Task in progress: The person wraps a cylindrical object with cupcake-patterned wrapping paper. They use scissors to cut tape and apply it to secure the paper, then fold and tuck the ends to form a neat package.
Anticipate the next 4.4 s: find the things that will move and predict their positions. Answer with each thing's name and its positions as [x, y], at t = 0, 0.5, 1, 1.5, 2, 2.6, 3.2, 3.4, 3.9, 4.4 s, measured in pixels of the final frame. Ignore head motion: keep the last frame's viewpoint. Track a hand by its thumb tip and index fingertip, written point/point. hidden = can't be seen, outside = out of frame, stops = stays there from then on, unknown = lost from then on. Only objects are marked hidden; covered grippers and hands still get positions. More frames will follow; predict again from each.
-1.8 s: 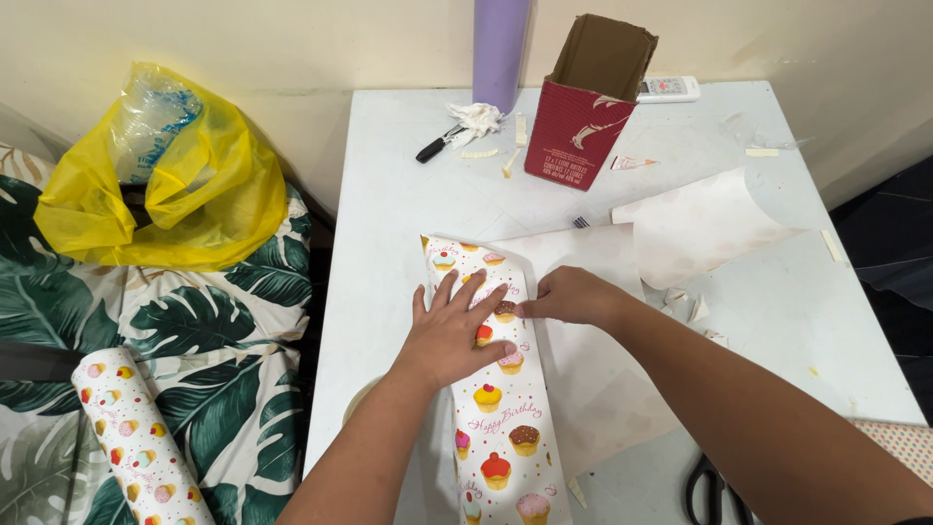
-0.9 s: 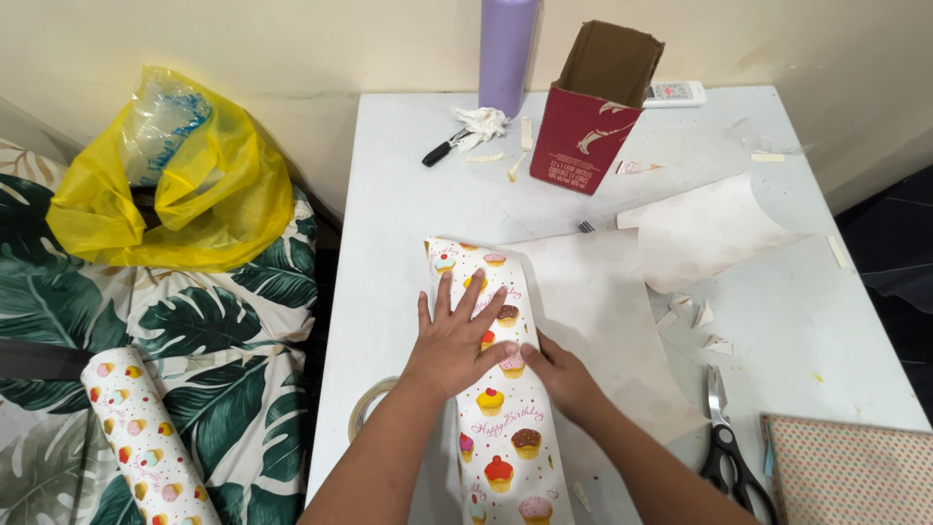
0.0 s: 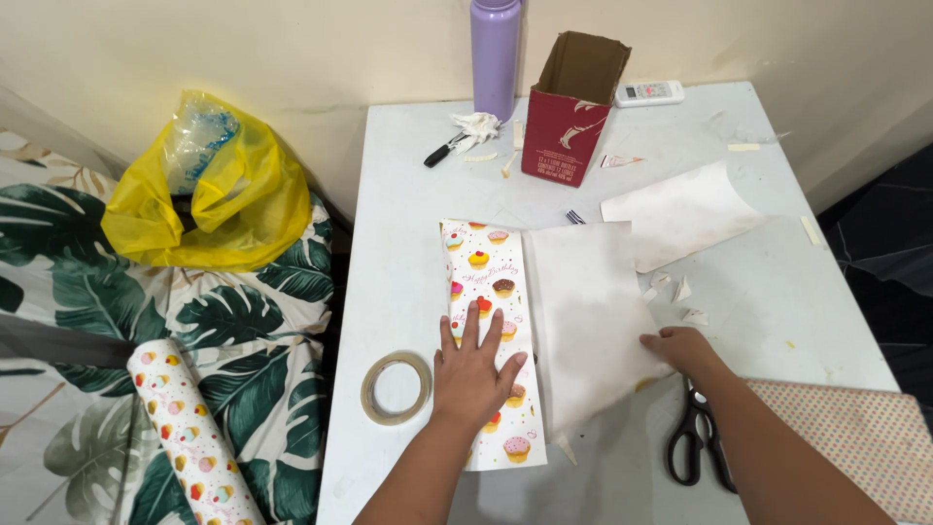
long box in cupcake wrapping paper: [496, 343] [512, 335] [510, 354] [534, 367] [548, 374] [558, 374] [505, 337] [505, 355] [529, 355] [544, 355]
left hand: [525, 357]/[498, 312] [527, 367]/[515, 319] [532, 327]/[516, 348] [515, 404]/[511, 378] [513, 407]/[513, 381] [538, 402]/[538, 397] [534, 291]/[493, 288] [502, 244]/[494, 251] [510, 270]/[488, 293] [537, 333]/[512, 343]
right hand: [641, 335]/[650, 346] [521, 348]/[530, 349] [535, 340]/[522, 353] [684, 359]/[668, 277] [647, 296]/[646, 287] [618, 364]/[622, 366] [531, 324]/[566, 258] [527, 339]/[567, 261] [569, 335]/[593, 265] [585, 346]/[610, 276]

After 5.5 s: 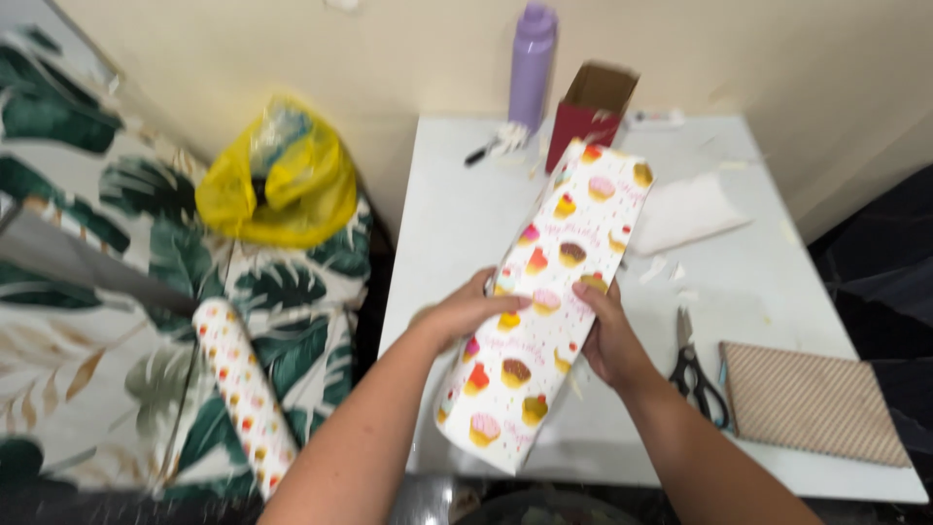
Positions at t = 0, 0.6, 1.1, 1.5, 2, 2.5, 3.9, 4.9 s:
long box in cupcake wrapping paper: [545, 303] [470, 303] [408, 378] [389, 397] [395, 431] [438, 382] [465, 349] [477, 346]
left hand: [525, 304]/[498, 274] [453, 321]/[427, 289] [390, 386]/[364, 335] [370, 408]/[347, 352] [377, 430]/[377, 366] [426, 374]/[427, 298] [451, 340]/[471, 283] [453, 345]/[471, 277]
right hand: [579, 286]/[581, 259] [532, 300]/[523, 289] [515, 464]/[519, 446] [517, 453]/[511, 448] [553, 456]/[558, 451] [519, 356]/[525, 333] [521, 316]/[522, 283] [530, 339]/[518, 277]

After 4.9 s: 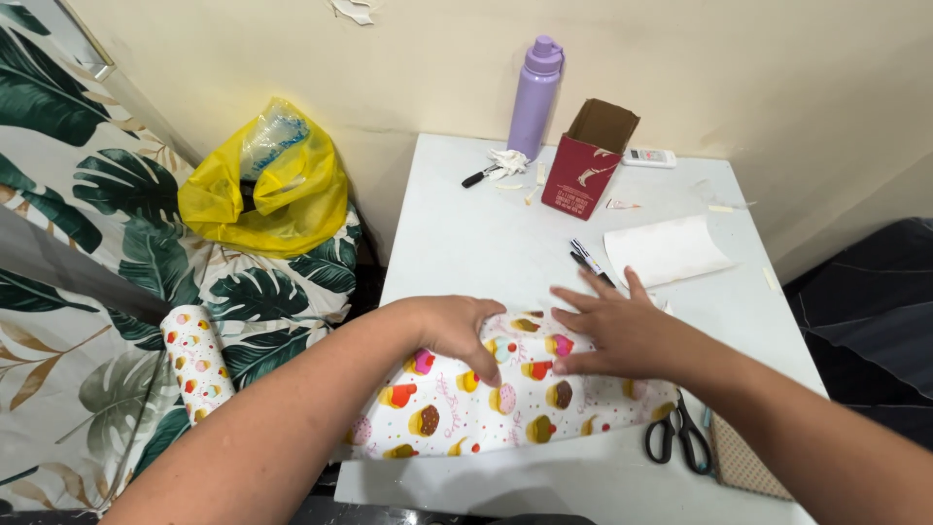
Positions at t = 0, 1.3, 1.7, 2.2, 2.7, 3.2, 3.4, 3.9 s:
long box in cupcake wrapping paper: [507, 385] [529, 316] [491, 338] [418, 328] [370, 365] [390, 374] [406, 381] [465, 377]
left hand: [489, 387]/[499, 309] [509, 293]/[439, 232] [472, 334]/[432, 312] [403, 341]/[382, 303] [351, 368]/[341, 323] [372, 374]/[358, 324] [392, 371]/[376, 319] [454, 361]/[432, 315]
right hand: [563, 380]/[549, 313] [552, 320]/[558, 286] [519, 343]/[505, 318] [503, 335]/[520, 313] [478, 510]/[480, 485] [470, 509]/[468, 512] [487, 505]/[485, 512] [538, 338]/[544, 353]

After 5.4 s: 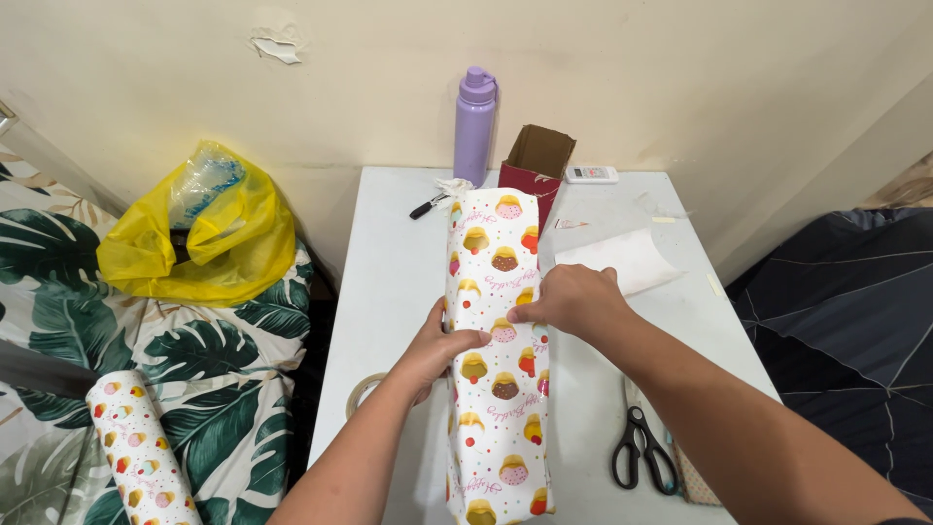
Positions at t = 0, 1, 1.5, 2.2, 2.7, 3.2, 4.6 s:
long box in cupcake wrapping paper: [499, 354] [500, 324] [489, 306] [434, 298] [427, 292] [456, 296] [465, 294]
small cupcake-wrapped box: hidden hidden [551, 467] [551, 467] [583, 464] [610, 359] hidden
left hand: [486, 339]/[450, 300] [470, 313]/[436, 267] [489, 324]/[440, 311] [397, 301]/[437, 299] [382, 291]/[427, 277] [421, 305]/[475, 296] [433, 303]/[476, 290]
right hand: [512, 324]/[557, 321] [523, 345]/[534, 265] [511, 299]/[528, 255] [542, 469]/[565, 410] [565, 485]/[585, 402] [577, 379]/[633, 316] [507, 335]/[543, 287]

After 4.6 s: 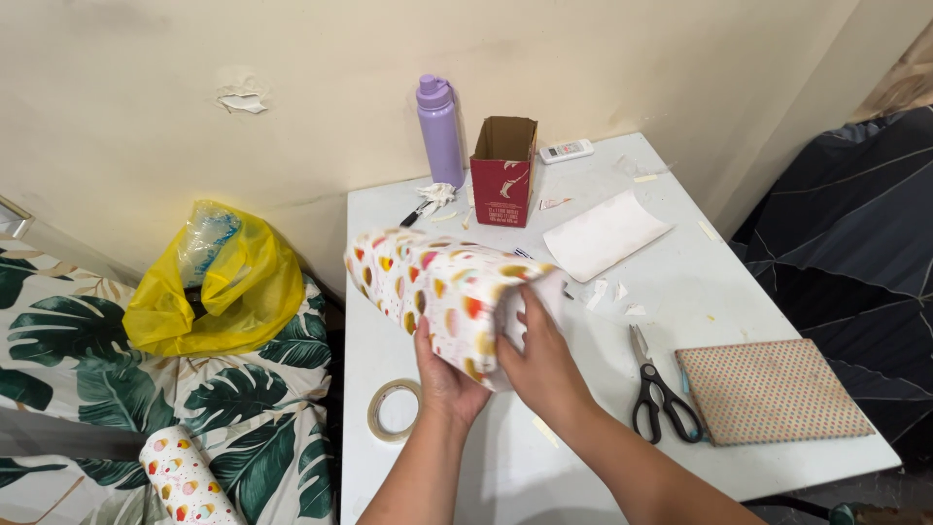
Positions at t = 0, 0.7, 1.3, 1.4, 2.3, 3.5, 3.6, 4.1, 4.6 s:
long box in cupcake wrapping paper: [452, 302] [417, 246] [396, 163] [390, 185] [410, 268] [474, 297] [476, 300] [505, 286] [469, 302]
small cupcake-wrapped box: hidden hidden hidden hidden [550, 307] hidden hidden hidden [469, 288]
left hand: [423, 317]/[466, 296] [425, 299]/[447, 279] [427, 264]/[434, 235] [396, 259]/[423, 239] [389, 297]/[430, 270] [442, 312]/[489, 296] [444, 312]/[489, 296] [494, 325]/[510, 310] [431, 323]/[489, 300]
right hand: [496, 335]/[525, 282] [504, 276]/[481, 267] [534, 282]/[508, 255] [520, 303]/[528, 258] [530, 361]/[586, 303] [522, 338]/[511, 309] [528, 337]/[514, 312] [568, 323]/[540, 316] [630, 334]/[627, 301]

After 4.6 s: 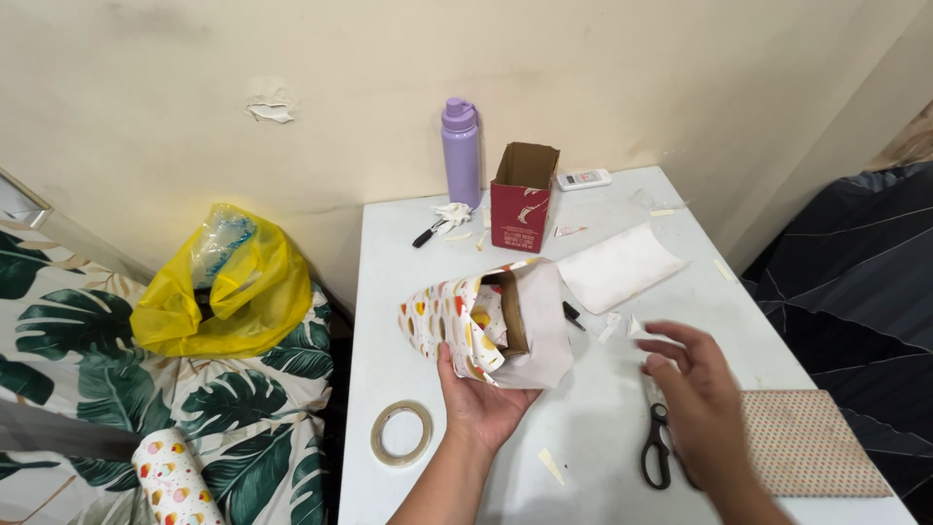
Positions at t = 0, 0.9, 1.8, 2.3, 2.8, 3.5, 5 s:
long box in cupcake wrapping paper: [481, 324] [504, 300] [541, 360] [528, 397] [536, 383] [536, 413] [506, 408]
small cupcake-wrapped box: [488, 315] hidden hidden [514, 392] hidden hidden hidden
left hand: [441, 343]/[500, 322] [530, 328]/[559, 310] [480, 377]/[456, 329] [509, 450]/[462, 368] [514, 439]/[496, 362] [521, 396]/[523, 369] [489, 327]/[489, 328]
right hand: [645, 370]/[643, 335] [546, 358]/[578, 316] [569, 373]/[595, 280] [568, 448]/[590, 355] [582, 443]/[585, 322] [593, 430]/[543, 358] [532, 327]/[523, 284]

